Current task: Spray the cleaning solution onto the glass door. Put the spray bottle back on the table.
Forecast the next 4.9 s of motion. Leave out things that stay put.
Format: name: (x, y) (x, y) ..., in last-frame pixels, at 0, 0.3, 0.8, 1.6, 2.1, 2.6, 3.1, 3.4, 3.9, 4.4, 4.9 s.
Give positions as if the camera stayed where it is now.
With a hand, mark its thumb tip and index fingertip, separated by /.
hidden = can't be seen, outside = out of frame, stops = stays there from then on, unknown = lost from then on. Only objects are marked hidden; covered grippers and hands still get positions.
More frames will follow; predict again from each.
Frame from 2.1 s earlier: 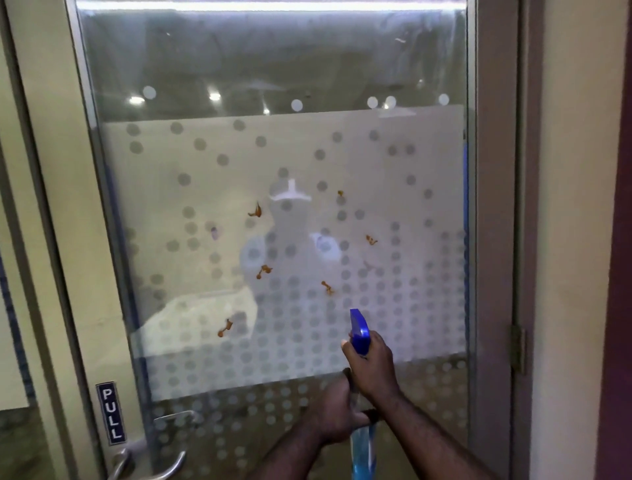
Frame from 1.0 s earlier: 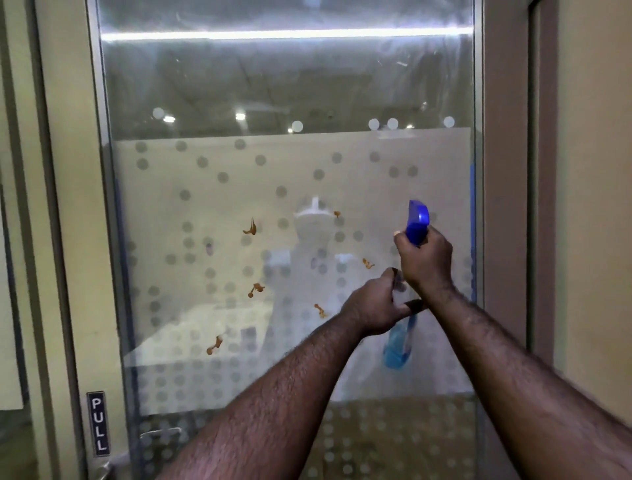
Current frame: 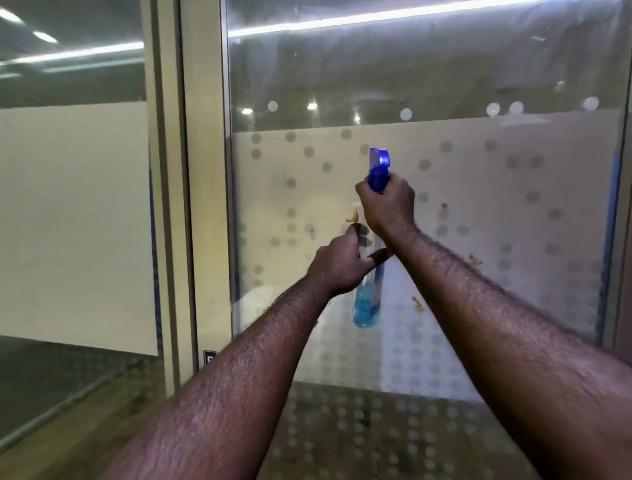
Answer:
clear spray bottle with blue trigger head: (372, 242) (336, 252) (285, 292) outside outside hidden hidden hidden hidden hidden hidden
left hand: (390, 249)/(368, 236) (352, 260)/(331, 247) (299, 299)/(285, 283) outside outside unknown
right hand: (362, 185)/(366, 193) (321, 199)/(326, 207) (269, 237)/(274, 245) outside outside unknown

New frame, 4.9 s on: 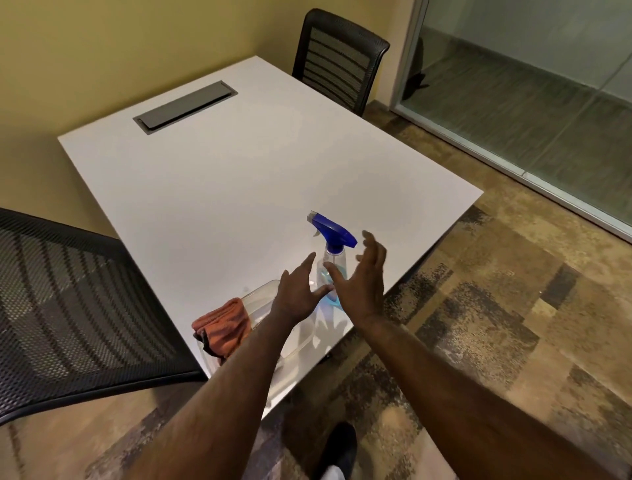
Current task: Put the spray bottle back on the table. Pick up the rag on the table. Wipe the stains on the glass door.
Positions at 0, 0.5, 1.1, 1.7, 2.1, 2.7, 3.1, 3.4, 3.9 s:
orange rag with black trim: (223, 329) (223, 329) (237, 345) (239, 346) (225, 313) (324, 454) outside hidden hidden
left hand: (331, 280)/(314, 255) (242, 309)/(238, 285) (228, 320)/(227, 305) (227, 325)/(224, 308) (194, 318)/(184, 291) (270, 454)/(263, 414) outside unknown
right hand: (327, 266)/(360, 240) (258, 323)/(272, 310) (238, 348)/(252, 350) (249, 340)/(248, 348) (249, 321)/(257, 315) outside unknown

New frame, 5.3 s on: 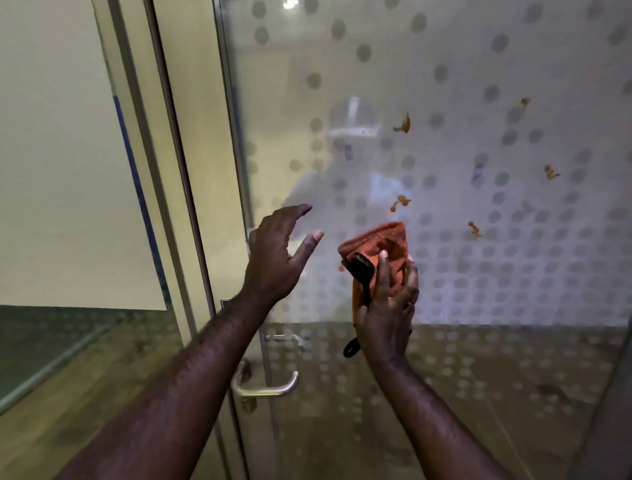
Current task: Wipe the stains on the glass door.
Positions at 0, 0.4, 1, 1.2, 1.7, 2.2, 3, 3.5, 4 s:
orange rag with black trim: (378, 269) (362, 266) (355, 277) (354, 256) (364, 250) (350, 235) (399, 206) (328, 209) (308, 177)
left hand: (318, 232)/(310, 209) (302, 238)/(292, 202) (302, 240)/(288, 205) (301, 238)/(287, 206) (301, 238)/(283, 203) (299, 237)/(281, 202) (290, 233)/(283, 204) stops
right hand: (362, 289)/(386, 252) (333, 274)/(363, 246) (339, 289)/(350, 258) (350, 270)/(344, 239) (358, 261)/(355, 225) (342, 253)/(339, 214) (384, 222)/(395, 180) (326, 219)/(317, 182) (294, 188)/(297, 149)

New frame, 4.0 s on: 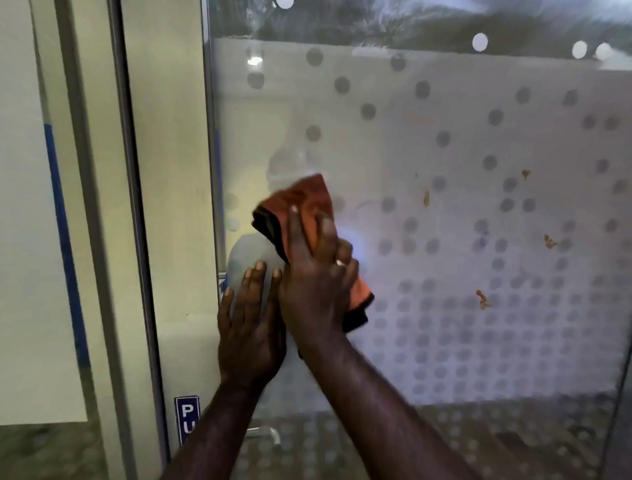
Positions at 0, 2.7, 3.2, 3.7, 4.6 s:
orange rag with black trim: (308, 240) hidden hidden (504, 376) (385, 324)

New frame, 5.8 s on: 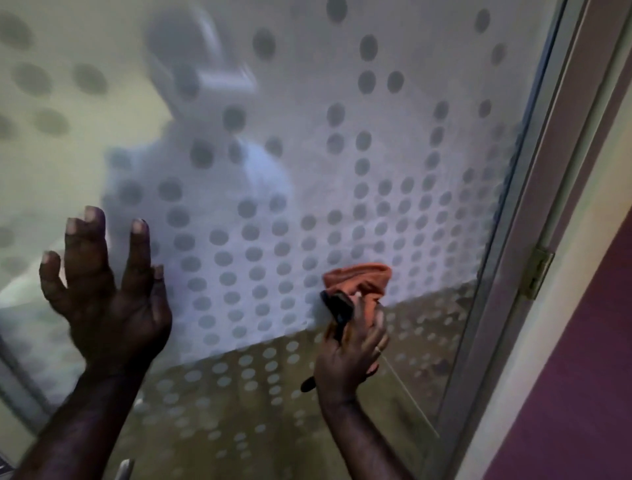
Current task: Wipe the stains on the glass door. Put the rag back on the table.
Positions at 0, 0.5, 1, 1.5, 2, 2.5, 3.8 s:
orange rag with black trim: hidden hidden (403, 246) (209, 202) hidden hidden hidden

